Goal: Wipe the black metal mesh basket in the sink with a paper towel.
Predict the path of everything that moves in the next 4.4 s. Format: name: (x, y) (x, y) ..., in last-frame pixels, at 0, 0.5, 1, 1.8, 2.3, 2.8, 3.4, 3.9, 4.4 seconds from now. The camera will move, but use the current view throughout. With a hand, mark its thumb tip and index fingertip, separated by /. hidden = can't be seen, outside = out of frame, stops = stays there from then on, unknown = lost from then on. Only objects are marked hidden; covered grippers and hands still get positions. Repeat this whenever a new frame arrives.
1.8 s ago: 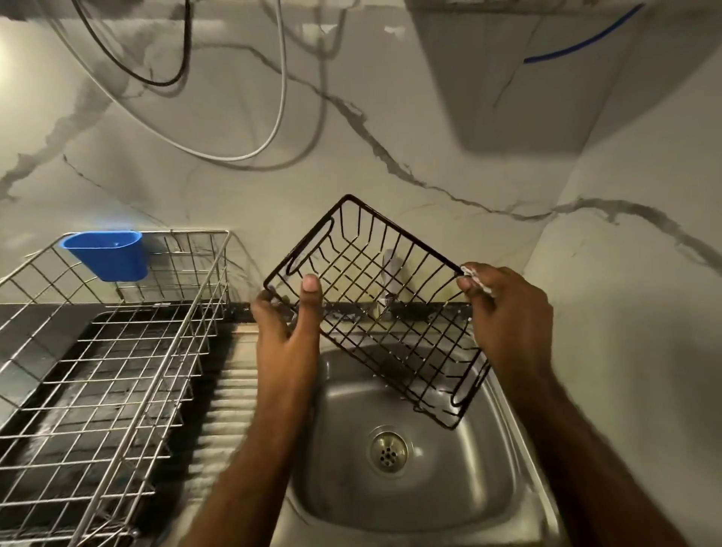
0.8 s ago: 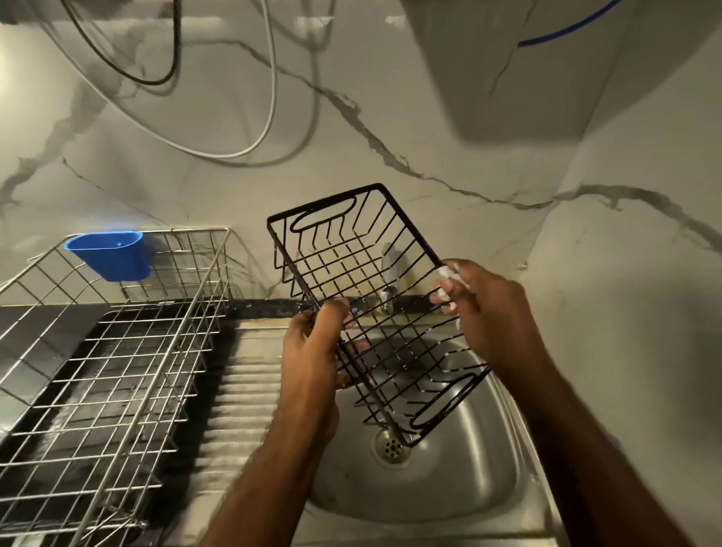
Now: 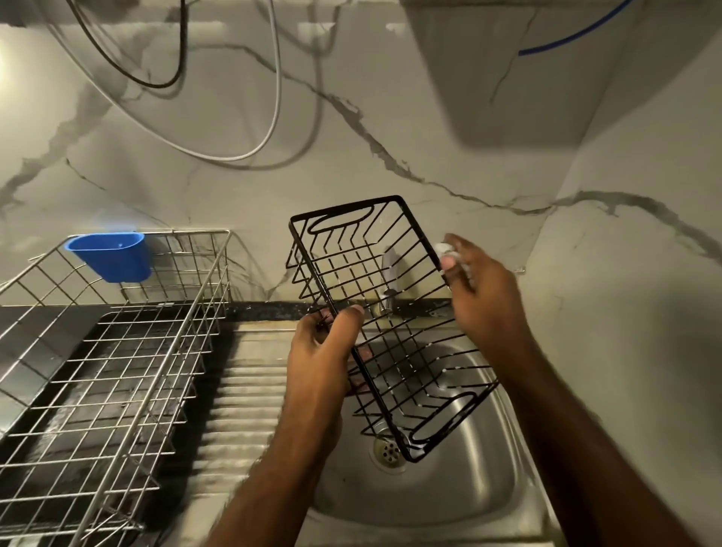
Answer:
black wire basket: (387, 324) (402, 342) (409, 350) (422, 364) (437, 375) (432, 385) (443, 391) (445, 391) (448, 399)
crumpled white paper towel: (448, 254) (440, 251) (440, 246) (495, 236) (491, 229) (452, 237) (436, 238) (424, 231) (396, 261)
left hand: (360, 304)/(347, 305) (382, 315)/(365, 314) (398, 319)/(375, 320) (392, 326)/(380, 321) (384, 330)/(383, 329) (376, 332)/(392, 351) (388, 339)/(396, 350) (406, 343)/(399, 345) (417, 343)/(406, 352)
right hand: (449, 254)/(449, 231) (444, 255)/(444, 227) (445, 250)/(452, 226) (505, 225)/(498, 211) (499, 222)/(486, 208) (457, 238)/(445, 220) (437, 239)/(430, 222) (430, 228)/(414, 208) (414, 250)/(393, 234)

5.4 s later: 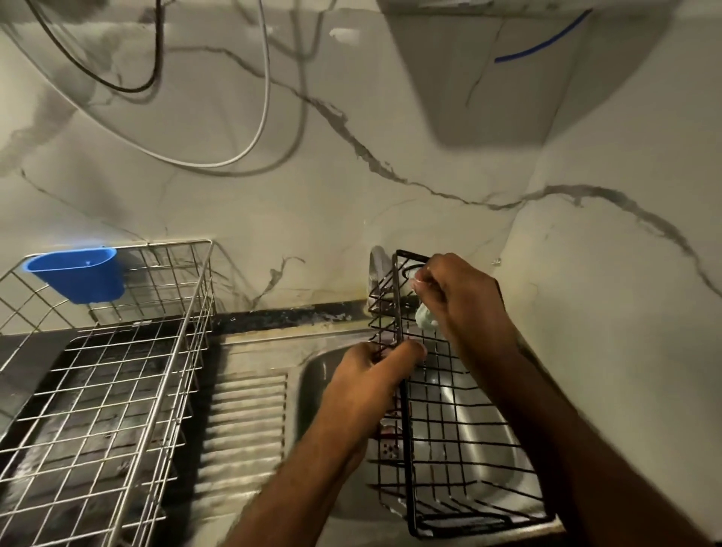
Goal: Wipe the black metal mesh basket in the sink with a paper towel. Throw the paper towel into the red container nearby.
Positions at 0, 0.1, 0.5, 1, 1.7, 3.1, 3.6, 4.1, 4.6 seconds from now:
black wire basket: (451, 400) (440, 406) (420, 407) (452, 390) (458, 364) (563, 442) (560, 443) (473, 405) (410, 384)
crumpled white paper towel: (424, 307) (414, 314) (424, 310) (419, 317) (454, 321) (628, 521) (612, 523) (628, 514) (628, 514)
left hand: (427, 342)/(405, 344) (415, 344)/(397, 349) (392, 352)/(385, 357) (426, 340)/(400, 343) (436, 328)/(405, 331) (588, 436)/(533, 405) (589, 435)/(523, 398) (498, 426)/(443, 379) (437, 416)/(384, 352)
right hand: (417, 279)/(424, 285) (411, 286)/(419, 293) (422, 297)/(422, 304) (425, 304)/(423, 302) (482, 319)/(466, 300) (686, 528)/(677, 490) (652, 478)/(641, 452) (558, 386)/(538, 379) (467, 359)/(440, 354)

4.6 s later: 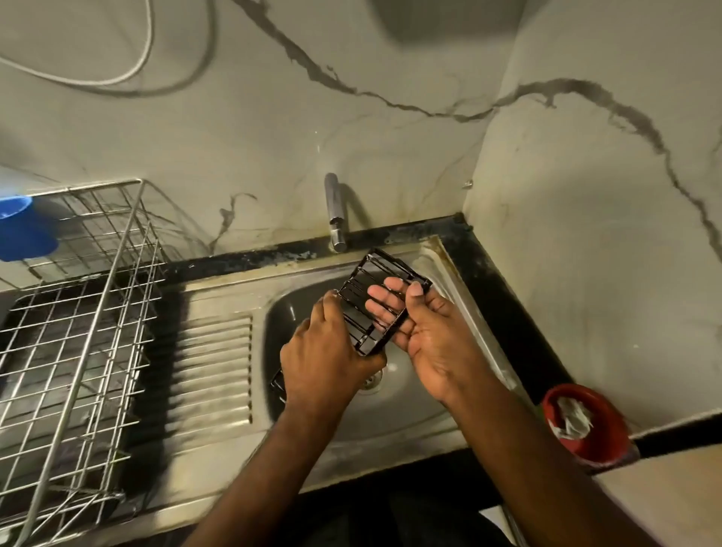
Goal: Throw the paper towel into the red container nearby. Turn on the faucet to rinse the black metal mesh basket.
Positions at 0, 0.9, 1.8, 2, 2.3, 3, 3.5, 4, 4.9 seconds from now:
black wire basket: (355, 316) (354, 311) (332, 310) (327, 315) (329, 313) (363, 309) (373, 294) (368, 281) (356, 284)
left hand: (385, 345)/(329, 285) (384, 369)/(335, 310) (311, 352)/(328, 307) (305, 354)/(322, 310) (304, 355)/(323, 309) (353, 371)/(315, 303) (337, 253)/(329, 248) (347, 236)/(330, 226) (334, 239)/(342, 234)
right hand: (412, 286)/(386, 283) (417, 289)/(403, 288) (366, 297)/(398, 277) (368, 286)/(380, 298) (374, 276)/(378, 295) (366, 271)/(366, 289) (390, 262)/(386, 279) (381, 249)/(380, 265) (388, 245)/(385, 260)

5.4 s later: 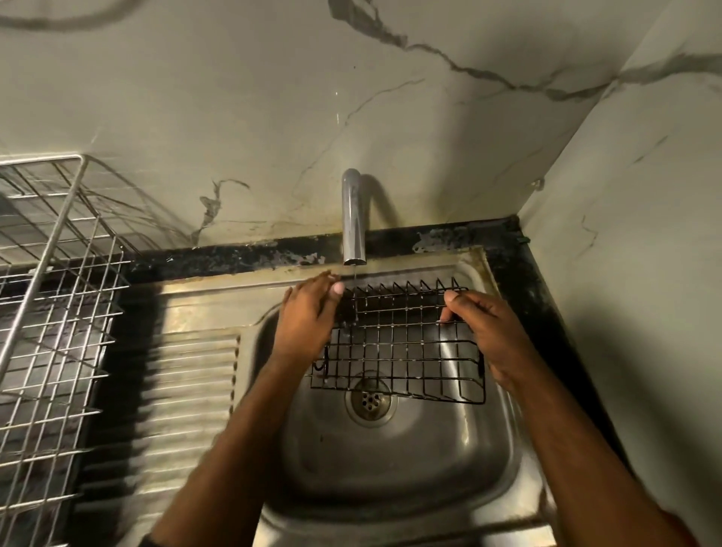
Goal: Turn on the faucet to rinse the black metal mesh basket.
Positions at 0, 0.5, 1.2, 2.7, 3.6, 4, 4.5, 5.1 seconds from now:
black wire basket: (398, 343) (433, 346) (438, 362) (429, 373) (424, 372) (414, 371) (414, 376) (421, 375)
left hand: (342, 282)/(340, 279) (357, 326)/(342, 298) (356, 309)/(362, 319) (352, 317)/(359, 302) (346, 315)/(351, 305) (336, 318)/(339, 307) (336, 322)/(337, 309) (341, 321)/(345, 309)
right hand: (449, 293)/(441, 317) (472, 295)/(464, 326) (499, 302)/(489, 332) (508, 332)/(498, 349) (503, 329)/(494, 353) (492, 329)/(485, 354) (492, 330)/(486, 356) (504, 332)/(495, 358)

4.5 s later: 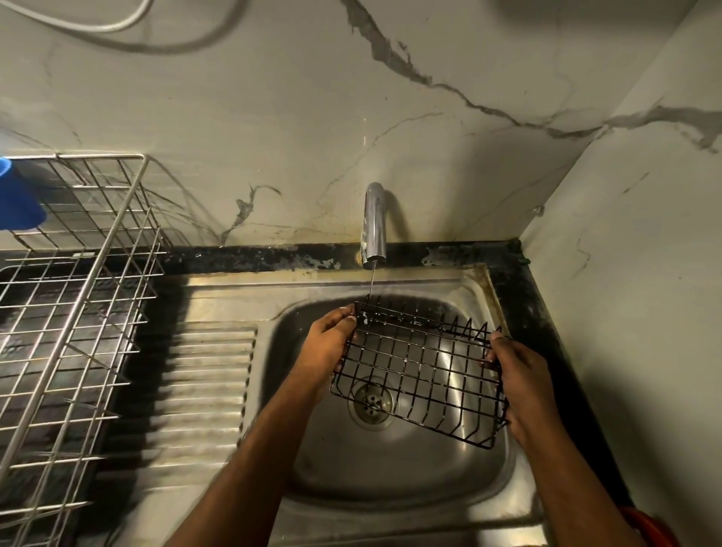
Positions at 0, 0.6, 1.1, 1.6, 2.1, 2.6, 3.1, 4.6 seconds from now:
black wire basket: (420, 370) (426, 370) (422, 370) (413, 366) (417, 367) (413, 363) (414, 363) (404, 361)
left hand: (351, 317)/(351, 307) (356, 317)/(359, 307) (351, 320)/(353, 311) (338, 314)/(339, 310) (348, 311)/(350, 311) (348, 308)/(347, 307) (345, 310)/(345, 309) (332, 308)/(331, 303)
right hand: (493, 332)/(486, 354) (503, 333)/(495, 356) (497, 333)/(486, 354) (485, 322)/(475, 343) (490, 325)/(479, 340) (484, 321)/(474, 335) (484, 321)/(473, 333) (473, 315)/(464, 334)

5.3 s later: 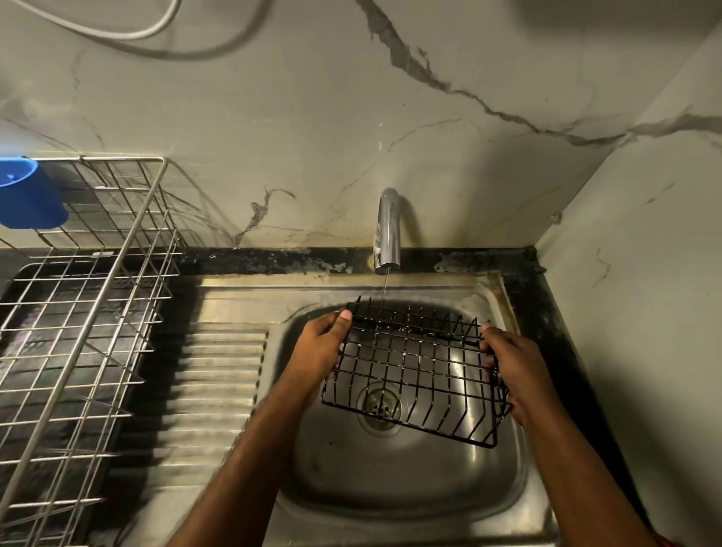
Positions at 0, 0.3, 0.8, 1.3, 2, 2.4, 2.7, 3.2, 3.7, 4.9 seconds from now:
black wire basket: (415, 370) (414, 368) (413, 369) (403, 367) (405, 361) (406, 359) (404, 360) (403, 361) (399, 360) (393, 352)
left hand: (345, 310)/(345, 311) (345, 307)/(344, 310) (346, 308)/(342, 311) (331, 310)/(333, 311) (333, 304)/(332, 303) (334, 306)/(337, 306) (333, 306)/(334, 306) (329, 308)/(336, 315) (324, 302)/(326, 314) (321, 304)/(323, 304)
right hand: (482, 323)/(475, 339) (481, 319)/(474, 336) (482, 320)/(473, 337) (471, 316)/(463, 333) (474, 311)/(465, 329) (474, 309)/(466, 327) (474, 309)/(465, 326) (480, 298)/(463, 324) (467, 311)/(455, 322) (457, 310)/(448, 319)

